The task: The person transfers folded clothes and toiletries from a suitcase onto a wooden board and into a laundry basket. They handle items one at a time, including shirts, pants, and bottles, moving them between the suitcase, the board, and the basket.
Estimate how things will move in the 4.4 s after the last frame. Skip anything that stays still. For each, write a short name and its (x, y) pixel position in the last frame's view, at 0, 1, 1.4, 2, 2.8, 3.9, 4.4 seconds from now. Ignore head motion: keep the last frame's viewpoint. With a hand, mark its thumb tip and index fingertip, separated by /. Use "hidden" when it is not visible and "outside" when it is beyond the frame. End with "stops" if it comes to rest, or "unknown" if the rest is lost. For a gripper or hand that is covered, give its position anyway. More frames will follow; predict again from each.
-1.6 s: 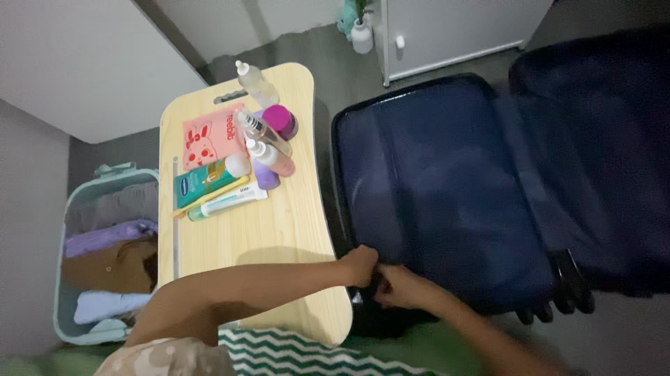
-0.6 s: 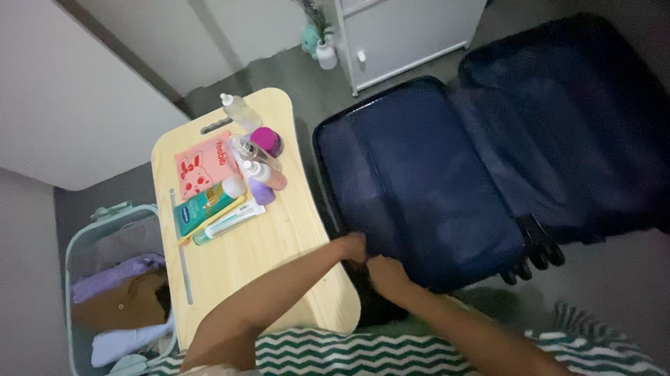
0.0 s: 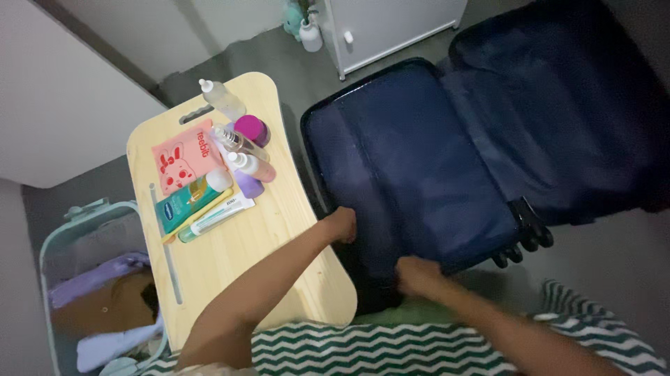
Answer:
navy suitcase divider flap: (408, 172) (408, 172) (408, 172) (408, 172) (408, 172) (408, 172) (396, 180)
left hand: (348, 234)/(341, 234) (321, 131)/(325, 118) (320, 127)/(319, 121) (319, 128)/(318, 123) (328, 109)/(328, 108) (391, 101)/(379, 82) (335, 137)/(301, 138)
right hand: (406, 285)/(410, 283) (511, 227)/(519, 220) (510, 228)/(512, 223) (437, 192)/(427, 172) (438, 203)/(425, 177) (428, 203)/(420, 182) (410, 204)/(401, 172)

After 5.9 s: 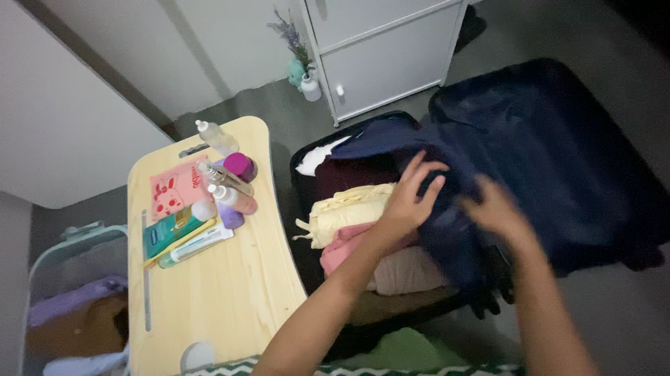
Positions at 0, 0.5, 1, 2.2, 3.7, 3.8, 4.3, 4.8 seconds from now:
navy suitcase divider flap: (434, 188) (514, 181) (502, 176) stops
rolled pink garment: (348, 247) (348, 247) (348, 247) (350, 254) (98, 293) (78, 297) (63, 288) (63, 288)
rolled pale yellow garment: (351, 211) (351, 211) (351, 211) (351, 211) (351, 211) (351, 211) (349, 216) (366, 221)
left hand: (435, 184)/(431, 168) (375, 237)/(371, 209) (379, 266)/(368, 209) (303, 277)/(306, 238) (75, 301)/(80, 286) (66, 303)/(59, 286) (311, 253)/(310, 228) (354, 252)/(334, 214)
right hand: (461, 204)/(482, 180) (634, 207)/(649, 199) (452, 232)/(445, 206) (380, 269)/(380, 234) (131, 282)/(116, 268) (118, 290)/(99, 277) (377, 227)/(374, 207) (391, 237)/(384, 197)

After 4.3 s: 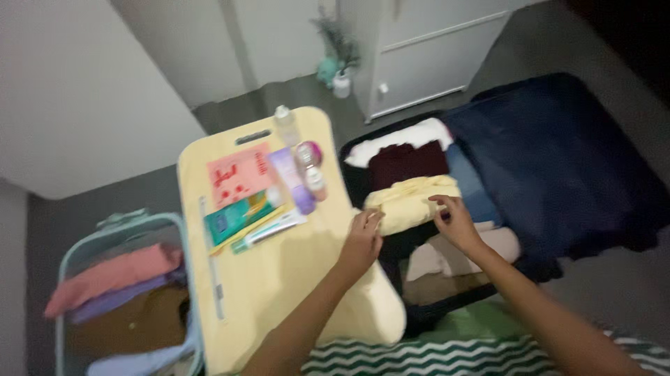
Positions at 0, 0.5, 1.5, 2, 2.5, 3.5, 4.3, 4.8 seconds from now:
rolled pale yellow garment: (410, 204) (412, 212) (368, 243) (190, 297) (140, 297) (138, 278) stops
folded beige garment: (461, 252) (461, 252) (461, 252) (461, 252) (461, 252) (461, 252) (455, 253) (448, 243)
left hand: (379, 236)/(382, 212) (403, 240)/(383, 205) (332, 250)/(301, 219) (156, 307)/(136, 285) (123, 310)/(112, 289) (263, 266)/(257, 262) (441, 268)/(428, 237) (416, 256)/(412, 218)
right hand: (434, 215)/(431, 197) (437, 226)/(431, 190) (405, 264)/(393, 227) (222, 306)/(212, 259) (173, 300)/(154, 277) (444, 239)/(427, 214) (487, 265)/(459, 226) (464, 263)/(458, 221)

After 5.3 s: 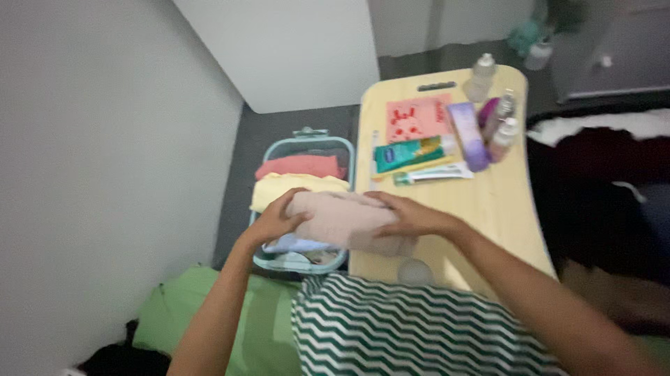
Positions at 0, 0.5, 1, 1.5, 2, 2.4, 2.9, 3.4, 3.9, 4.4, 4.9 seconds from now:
folded beige garment: (345, 219) (304, 215) (297, 207) (297, 209) (291, 242) stops
folded maroon garment: (612, 154) (612, 154) (612, 154) (612, 154) (612, 154) (612, 154) (596, 164) (607, 219) (442, 223) (302, 205) (280, 212)
left hand: (309, 217)/(307, 192) (273, 219)/(267, 198) (273, 210)/(265, 191) (271, 218)/(263, 203) (444, 222)/(452, 205) (564, 184)/(581, 146) (559, 181)/(565, 165) (584, 167)/(557, 148) (397, 190)/(394, 180) (293, 206)/(281, 185) (294, 229)/(278, 204)
right hand: (377, 238)/(366, 196) (329, 221)/(318, 202) (318, 209)/(309, 187) (312, 212)/(306, 189) (551, 227)/(542, 215) (629, 205)/(638, 171) (601, 201)/(610, 166) (618, 234)/(634, 216) (465, 216)/(448, 200) (320, 208)/(320, 177) (311, 220)/(308, 204)

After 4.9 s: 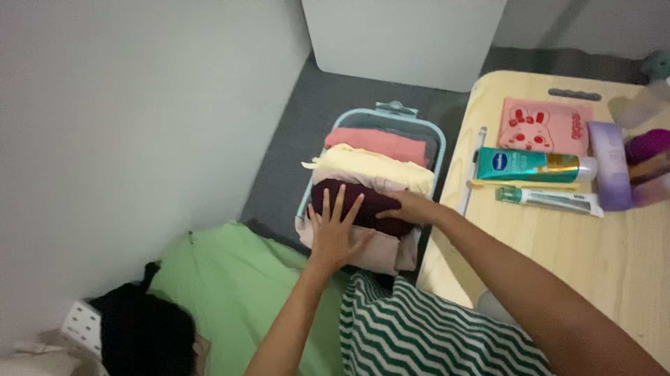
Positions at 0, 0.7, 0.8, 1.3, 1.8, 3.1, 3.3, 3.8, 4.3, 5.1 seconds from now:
folded khaki brown garment: outside outside outside outside (667, 366) (419, 142) (398, 92) (385, 127) (379, 133) (386, 123)
left hand: (364, 225)/(355, 194) (359, 209)/(344, 189) (373, 214)/(365, 189) (665, 353)/outside (611, 357)/(620, 334) (381, 143)/(392, 100) (370, 109)/(385, 64) (369, 130)/(368, 106) (358, 137)/(363, 119) (566, 221)/(593, 210)
right hand: (380, 217)/(375, 197) (459, 244)/(451, 231) (542, 265)/(532, 253) outside outside (447, 145)/(458, 118) (429, 111)/(435, 85) (407, 130)/(415, 118) (409, 150)/(403, 128) (650, 250)/(639, 232)

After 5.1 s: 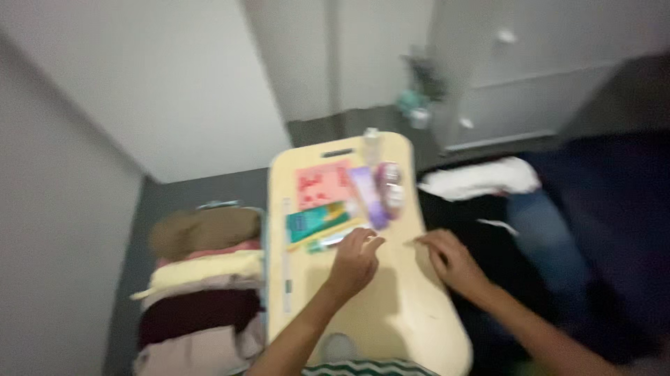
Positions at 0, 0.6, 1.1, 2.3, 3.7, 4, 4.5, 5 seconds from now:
black garment with white trim: (482, 245) (482, 245) (496, 248) (409, 252) (202, 249) (206, 251) (207, 244) (210, 244)
left hand: (369, 255)/(378, 240) (463, 263)/(458, 229) (454, 261)/(465, 228) (377, 263)/(364, 219) (196, 289)/(186, 254) (198, 289)/(200, 238) (214, 283)/(209, 229) (361, 247)/(370, 227)
right hand: (430, 251)/(418, 241) (520, 264)/(518, 245) (494, 276)/(490, 228) (426, 255)/(408, 211) (245, 278)/(221, 247) (237, 261)/(217, 242) (258, 249)/(229, 246) (429, 234)/(416, 227)

